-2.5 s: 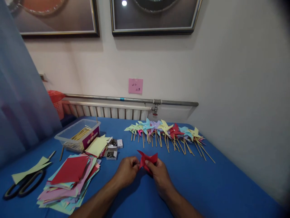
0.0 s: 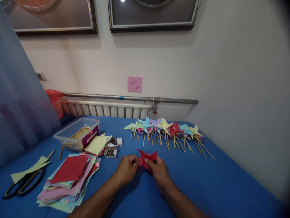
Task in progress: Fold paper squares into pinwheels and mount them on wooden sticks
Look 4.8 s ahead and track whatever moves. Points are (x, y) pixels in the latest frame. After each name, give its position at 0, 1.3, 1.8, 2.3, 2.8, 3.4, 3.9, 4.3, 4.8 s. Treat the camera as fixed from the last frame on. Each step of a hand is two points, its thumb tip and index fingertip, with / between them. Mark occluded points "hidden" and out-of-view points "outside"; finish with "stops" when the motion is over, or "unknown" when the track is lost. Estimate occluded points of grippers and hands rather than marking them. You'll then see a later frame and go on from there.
red paper pinwheel on wooden stick: (146, 159) (147, 158) (147, 158) (148, 157) (148, 158) (146, 156) (137, 141) (141, 143) (141, 142)
left hand: (137, 165)/(138, 168) (138, 165)/(139, 167) (138, 165)/(139, 167) (137, 164)/(137, 167) (137, 166)/(137, 169) (137, 164)/(136, 167) (135, 152)/(132, 155) (139, 157)/(138, 158) (138, 157)/(137, 158)
right hand: (144, 158)/(144, 156) (144, 158)/(145, 156) (144, 157)/(145, 155) (146, 156)/(147, 154) (146, 156)/(147, 155) (146, 153)/(147, 154) (144, 155)/(145, 161) (135, 167)/(140, 172) (135, 167)/(139, 172)

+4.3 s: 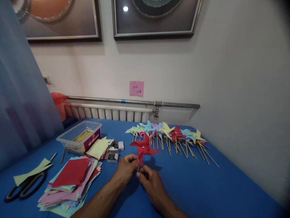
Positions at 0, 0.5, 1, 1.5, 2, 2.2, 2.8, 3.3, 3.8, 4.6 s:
left hand: (141, 162)/(139, 163) (139, 162)/(139, 162) (138, 168)/(138, 171) (139, 168)/(139, 173) (141, 164)/(140, 169) (142, 165)/(141, 169) (141, 164)/(139, 167) (141, 167)/(140, 170) stops

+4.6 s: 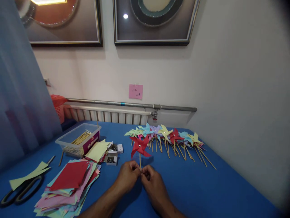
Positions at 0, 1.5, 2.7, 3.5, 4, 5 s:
red paper pinwheel on wooden stick: (140, 146) hidden (197, 140) stops
small metal thumbtack: hidden hidden hidden hidden (131, 161) (128, 168)
left hand: (140, 169)/(139, 173) (142, 174)/(141, 178) (142, 176)/(142, 181) (130, 162)/(131, 165) (128, 161)/(128, 165) (118, 149)/(117, 153)

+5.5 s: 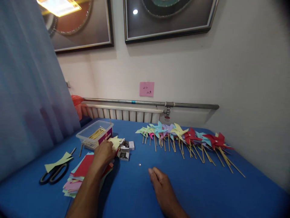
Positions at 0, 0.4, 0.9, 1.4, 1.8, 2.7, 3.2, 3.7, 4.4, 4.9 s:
pale yellow slit paper square: (114, 142) (115, 142) (114, 142) (114, 139) (133, 146) (155, 164) (154, 169) (154, 169) (156, 169) (157, 169)
left hand: (112, 148)/(112, 149) (112, 148)/(112, 148) (110, 148)/(111, 150) (110, 138)/(111, 141) (130, 142)/(127, 143) (152, 159)/(146, 162) (150, 158)/(145, 159) (146, 159)/(145, 162) (147, 162)/(149, 168) (146, 162)/(147, 168)
right hand: (148, 167)/(154, 180) (147, 167)/(154, 180) (148, 167)/(154, 181) (147, 167)/(155, 180) (148, 166)/(153, 179) (158, 158)/(152, 156) (152, 163)/(149, 160) unknown

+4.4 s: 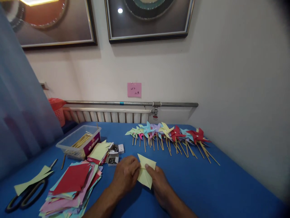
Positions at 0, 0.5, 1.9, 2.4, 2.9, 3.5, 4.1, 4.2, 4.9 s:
left hand: (137, 164)/(139, 170) (136, 164)/(137, 170) (134, 159)/(133, 163) (135, 163)/(141, 166) (137, 164)/(141, 167) (138, 165)/(142, 170) (138, 164)/(140, 169) (137, 162)/(137, 168) (141, 169)/(138, 168)

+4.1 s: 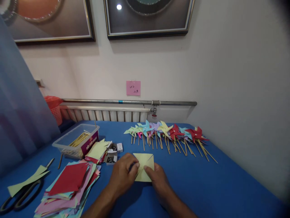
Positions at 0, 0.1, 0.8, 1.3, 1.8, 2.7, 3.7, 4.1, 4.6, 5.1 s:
pale yellow slit paper square: (144, 167) (144, 167) (140, 170) (140, 171) (138, 176) (142, 167) (143, 167) (143, 167) (144, 167) (147, 168)
left hand: (137, 163)/(138, 167) (136, 161)/(135, 167) (140, 168)/(136, 167) (139, 167)/(137, 166) (136, 174)/(136, 170) (140, 168)/(138, 163) (140, 167)/(137, 165) (141, 165)/(139, 163) (139, 159)/(134, 163) (138, 164)/(142, 168)
right hand: (141, 164)/(140, 163) (141, 164)/(140, 163) (138, 166)/(136, 164) (137, 169)/(135, 166) unknown

